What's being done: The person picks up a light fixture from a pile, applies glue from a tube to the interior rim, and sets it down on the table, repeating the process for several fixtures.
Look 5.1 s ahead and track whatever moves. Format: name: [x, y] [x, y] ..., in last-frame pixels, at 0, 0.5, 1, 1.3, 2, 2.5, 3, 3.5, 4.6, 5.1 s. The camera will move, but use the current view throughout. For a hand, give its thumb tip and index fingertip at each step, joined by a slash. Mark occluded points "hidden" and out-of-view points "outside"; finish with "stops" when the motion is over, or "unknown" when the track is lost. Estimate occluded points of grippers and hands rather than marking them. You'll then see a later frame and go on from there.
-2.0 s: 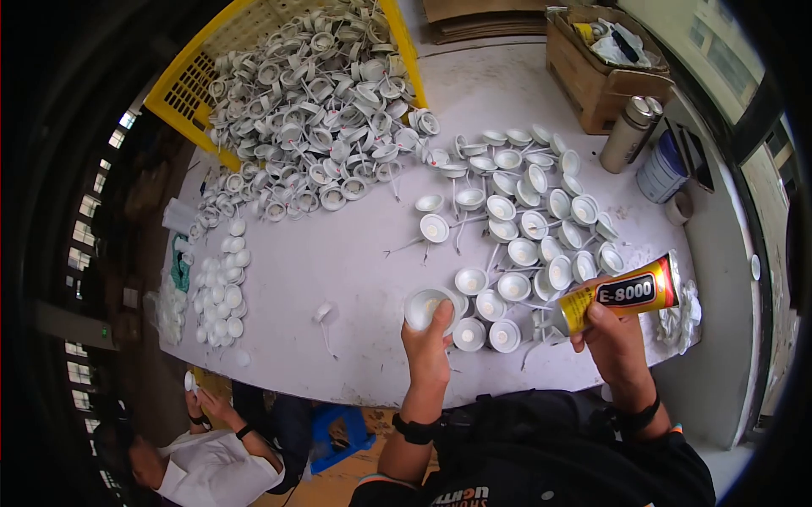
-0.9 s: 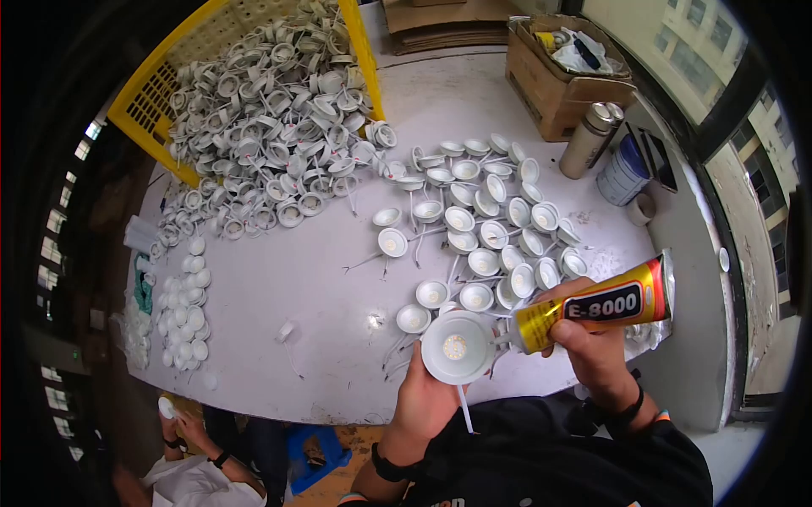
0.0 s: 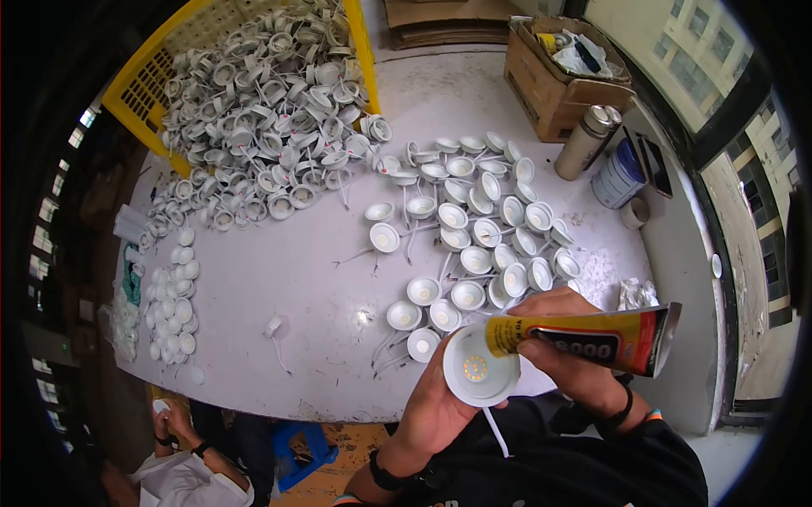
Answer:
E-8000 glue tube: [580, 340] [572, 348] [576, 363] [575, 337] [570, 299] [566, 294] [565, 297] [574, 307] [577, 335] [572, 347]
white round light fixture: [481, 365] [482, 363] [473, 362] [480, 355] [430, 342] [291, 333] [280, 334] stops
white round light fixture: [403, 316] [403, 316] [403, 316] [403, 316] [403, 316] [403, 316] [396, 319] [387, 340] [467, 363] [469, 364]
left hand: [435, 366]/[467, 332] [436, 362]/[470, 331] [412, 362]/[452, 335] [420, 352]/[458, 329] [375, 336]/[424, 316] [282, 329]/[287, 333] [404, 317]/[386, 316] [390, 329]/[413, 323] [442, 352]/[481, 339] [439, 352]/[480, 341]
right hand: [521, 349]/[526, 316] [517, 355]/[518, 323] [537, 369]/[535, 340] [517, 381]/[515, 361] [525, 321]/[525, 302] [538, 310]/[532, 307] [536, 313]/[531, 304] [540, 328]/[538, 312] [516, 351]/[522, 319] [512, 355]/[517, 330]

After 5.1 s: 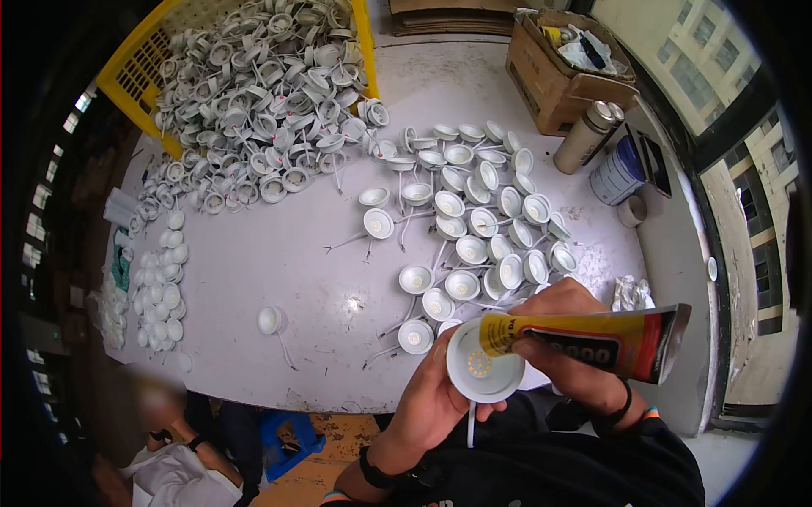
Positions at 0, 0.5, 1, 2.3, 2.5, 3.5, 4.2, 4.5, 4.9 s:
E-8000 glue tube: [581, 342] [588, 350] [574, 328] [581, 276] [577, 269] [602, 279] [598, 319] [594, 322] [591, 332]
white round light fixture: [485, 360] [557, 359] [608, 363] [294, 317] [286, 311] stops
white round light fixture: [415, 279] [415, 279] [415, 279] [415, 279] [415, 279] [426, 310] [490, 351] stops
left hand: [437, 344]/[480, 333] [418, 344]/[450, 322] [429, 341]/[465, 324] [276, 316]/[278, 320] [332, 297]/[331, 292] [396, 303]/[431, 290] [442, 339]/[483, 319] stops
right hand: [517, 349]/[524, 322] [540, 351]/[532, 326] [507, 362]/[510, 343] [557, 289]/[547, 281] [557, 280]/[546, 275] [570, 298]/[562, 283] [536, 334]/[541, 301] [530, 333]/[540, 300] [530, 339]/[537, 310]

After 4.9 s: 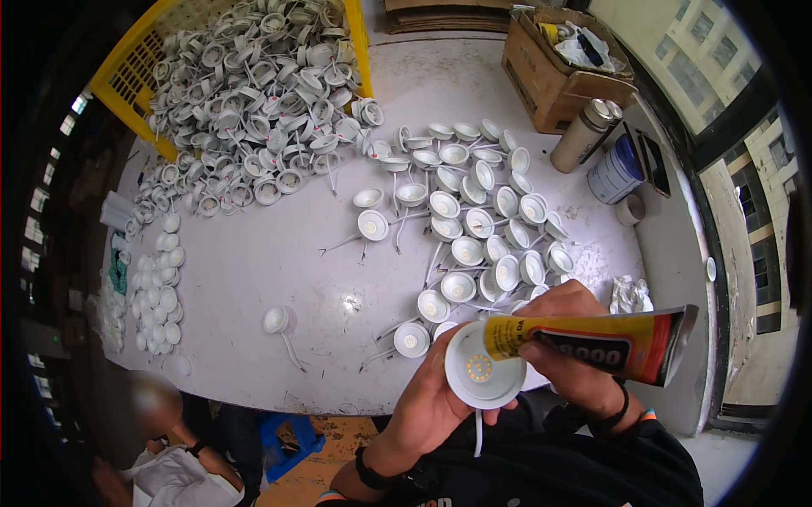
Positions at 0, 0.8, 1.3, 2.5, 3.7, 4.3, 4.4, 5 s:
E-8000 glue tube: [585, 345] [589, 350] [590, 353] [559, 324] [572, 295] [559, 286] [559, 286] [574, 307]
white round light fixture: [485, 364] [483, 365] [482, 365] [473, 354] [418, 329] [275, 318] [261, 316] [244, 317]
left hand: [439, 350]/[479, 331] [435, 348]/[480, 331] [434, 348]/[475, 331] [424, 350]/[453, 316] [381, 316]/[424, 313] [261, 312]/[266, 319] [256, 316]/[247, 322] [407, 336]/[394, 332]
right hand: [522, 351]/[529, 322] [521, 358]/[527, 330] [518, 348]/[531, 328] [494, 344]/[499, 324] [545, 312]/[532, 303] [536, 293]/[528, 292] [537, 292]/[529, 291] [554, 314]/[543, 305]

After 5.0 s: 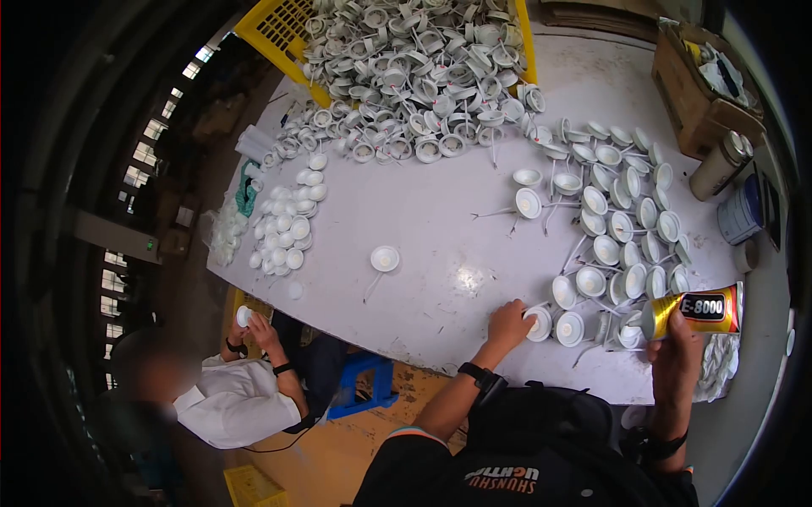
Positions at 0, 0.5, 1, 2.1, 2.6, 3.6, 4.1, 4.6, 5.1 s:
E-8000 glue tube: [695, 311] [701, 310] [704, 305] [705, 321] [703, 320] [711, 336] [693, 310] [718, 292] [702, 284]
white round light fixture: [565, 292] [565, 292] [520, 269] [614, 334] [615, 338] [600, 330] [601, 329] [579, 315] [505, 286]
white round light fixture: [537, 323] [519, 323] stops
left hand: [533, 315]/[521, 309] [517, 314]/[506, 315] [519, 270]/[513, 270] [580, 304]/[613, 300] [581, 307]/[616, 302] [577, 310]/[600, 286] [581, 302]/[611, 288] [561, 297]/[602, 291] [485, 275]/[520, 270]
right hand: [680, 311]/[671, 304] [681, 314]/[672, 306] [685, 309]/[674, 303] [658, 318]/[667, 292] [655, 316]/[665, 292] [664, 346]/[671, 330] [649, 307]/[653, 290] [687, 300]/[683, 282] [688, 290]/[673, 283]

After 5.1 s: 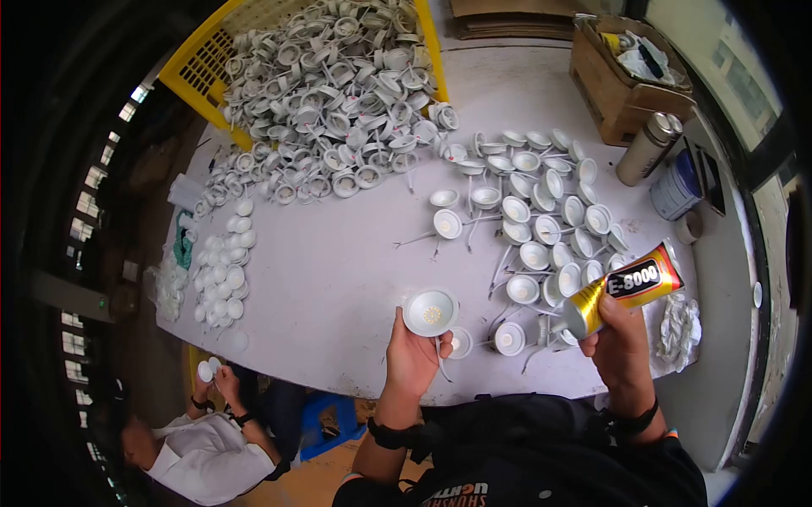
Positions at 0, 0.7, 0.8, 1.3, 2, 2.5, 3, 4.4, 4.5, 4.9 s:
E-8000 glue tube: [625, 286] [596, 271] [592, 268] [622, 285] [655, 289] [643, 320] [637, 323] [648, 356] [647, 348] [622, 324]
white round light fixture: [430, 312] [354, 296] [199, 368] stops
white round light fixture: [458, 342] [458, 342] [458, 342] [459, 342] [493, 334] [542, 355] [543, 356] [530, 355] [525, 355] [532, 349]
left hand: [402, 308]/[437, 298] [357, 307]/[339, 303] [412, 321]/[402, 312] [456, 340]/[444, 332] [452, 323]/[500, 315] [499, 340]/[539, 325] [500, 342]/[540, 325] [490, 353]/[514, 320] [486, 352]/[511, 323] [492, 339]/[522, 315]
right hand: [609, 297]/[593, 290] [588, 274]/[574, 268] [586, 270]/[572, 264] [613, 286]/[599, 280] [632, 302]/[617, 285] [590, 331]/[597, 300] [582, 336]/[586, 305] [592, 370]/[593, 343] [591, 372]/[580, 346] [558, 341]/[563, 316]

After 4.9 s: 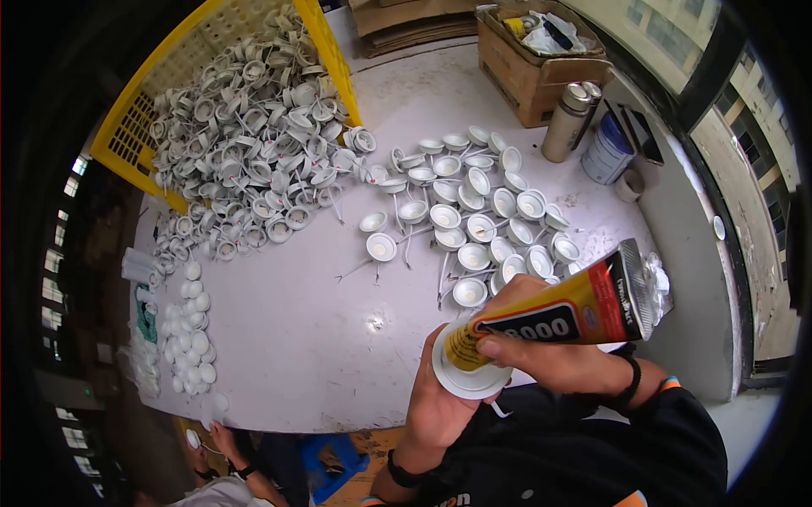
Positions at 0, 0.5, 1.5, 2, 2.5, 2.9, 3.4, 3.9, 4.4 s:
E-8000 glue tube: [552, 317] [577, 287] [549, 273] [545, 280] [524, 289] [423, 327] [375, 338] [345, 358] [337, 374]
white round light fixture: [471, 359] [449, 349] [309, 351] [294, 350] stops
white round light fixture: [475, 337] [475, 337] [475, 337] [475, 337] [464, 337] [398, 409] [387, 427] [388, 428] [391, 437]
left hand: [427, 358]/[456, 326] [409, 348]/[450, 327] [294, 345]/[311, 348] [448, 340]/[435, 338] [450, 341]/[443, 340] [392, 413]/[406, 407] [380, 434]/[389, 427] [382, 435]/[390, 424] [384, 443]/[391, 431]
right hand: [483, 351]/[485, 323] [532, 318]/[525, 294] [533, 286]/[523, 286] [528, 290]/[519, 287] [499, 287]/[492, 298] [405, 328]/[406, 333] [357, 348]/[358, 344] [329, 367]/[330, 363] [326, 382]/[327, 378]

